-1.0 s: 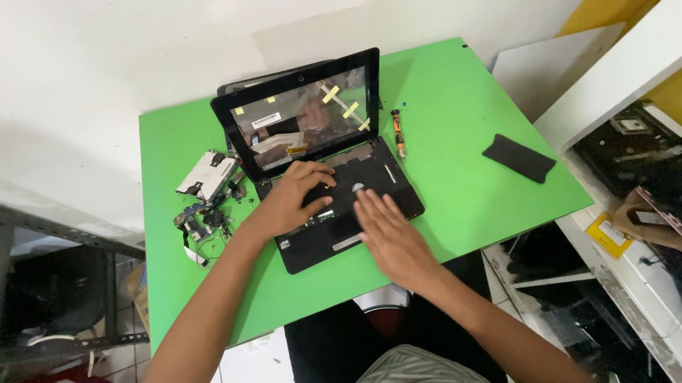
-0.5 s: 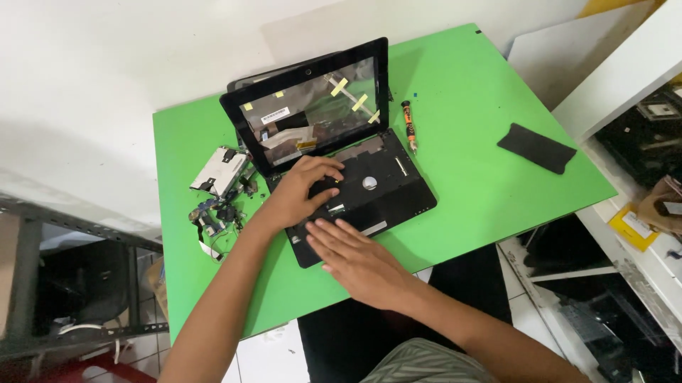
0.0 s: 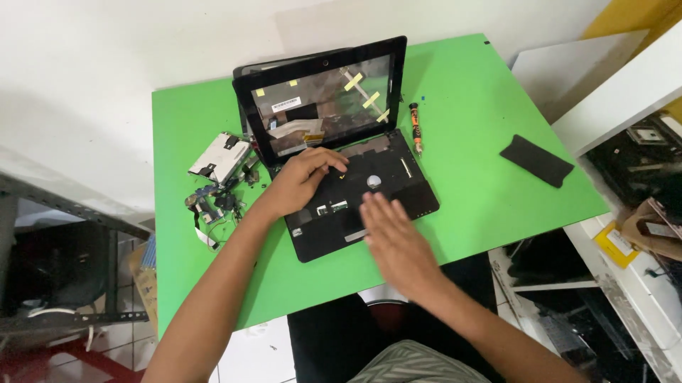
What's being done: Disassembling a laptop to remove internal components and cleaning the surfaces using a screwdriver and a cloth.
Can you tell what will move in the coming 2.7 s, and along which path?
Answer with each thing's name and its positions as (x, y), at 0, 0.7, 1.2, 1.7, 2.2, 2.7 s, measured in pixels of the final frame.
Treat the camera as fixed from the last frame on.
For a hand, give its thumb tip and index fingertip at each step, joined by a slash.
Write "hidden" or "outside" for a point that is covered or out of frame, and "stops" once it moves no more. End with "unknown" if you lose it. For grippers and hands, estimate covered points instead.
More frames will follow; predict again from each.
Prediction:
small dark cleaning cloth: hidden (286, 225) (299, 228) (407, 158) (369, 184) (381, 161)
left hand: (327, 164)/(346, 169) (315, 165)/(341, 158) (312, 163)/(335, 158) (299, 202)/(302, 172) (290, 200)/(296, 169) (310, 192)/(302, 168)
right hand: (366, 239)/(359, 209) (296, 255)/(285, 228) (313, 247)/(300, 232) (422, 155)/(404, 147) (351, 193)/(349, 171) (371, 162)/(371, 152)

